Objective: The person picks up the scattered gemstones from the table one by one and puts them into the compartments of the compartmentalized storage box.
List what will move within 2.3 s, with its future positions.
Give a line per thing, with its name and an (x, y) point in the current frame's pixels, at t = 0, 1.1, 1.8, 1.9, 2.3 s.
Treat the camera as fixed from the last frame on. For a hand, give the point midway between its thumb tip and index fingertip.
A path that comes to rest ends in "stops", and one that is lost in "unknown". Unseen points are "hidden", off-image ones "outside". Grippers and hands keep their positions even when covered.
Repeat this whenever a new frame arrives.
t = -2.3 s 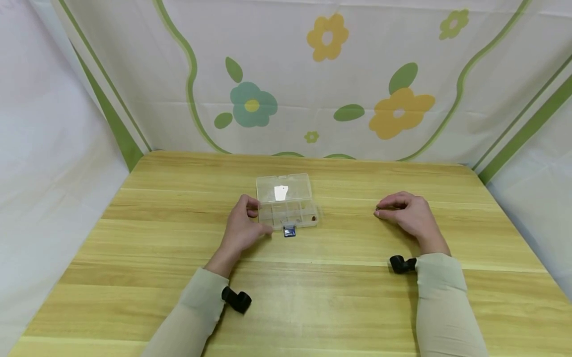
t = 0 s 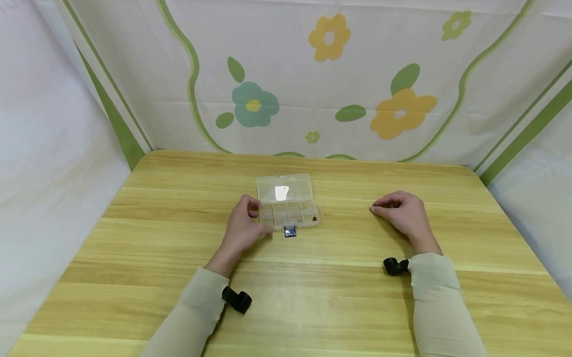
small green gemstone: (371, 208) (363, 205) (355, 204) (353, 204) (347, 204)
right hand: (375, 207) (367, 203) (359, 203) (357, 203) (352, 203)

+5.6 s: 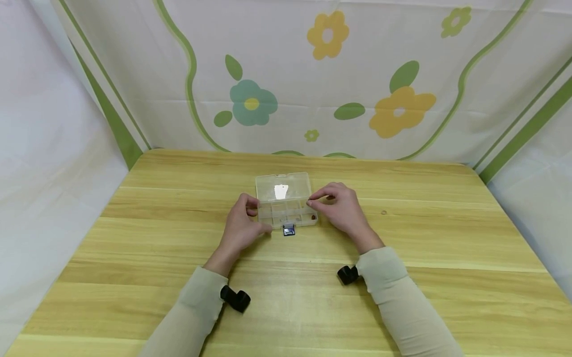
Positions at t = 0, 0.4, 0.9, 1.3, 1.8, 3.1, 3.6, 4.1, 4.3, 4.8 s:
small green gemstone: hidden (297, 205) (289, 206) (282, 207) hidden hidden (266, 222) stops

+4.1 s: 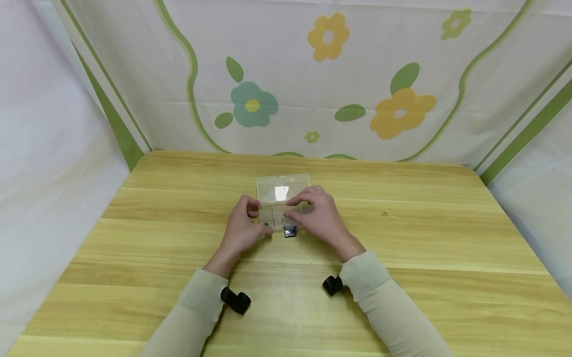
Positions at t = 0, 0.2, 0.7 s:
right hand: (286, 211) (291, 209) (303, 205)

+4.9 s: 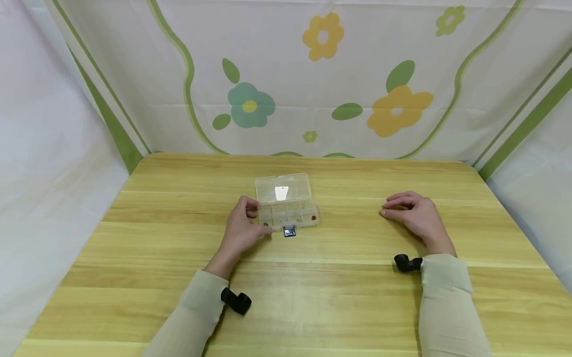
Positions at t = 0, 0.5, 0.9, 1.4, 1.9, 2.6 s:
small yellow gemstone: hidden (379, 208) (378, 204) (378, 199) (373, 192) (349, 190)
right hand: (385, 209) (384, 206) (384, 202) (383, 197) (378, 190) (355, 189)

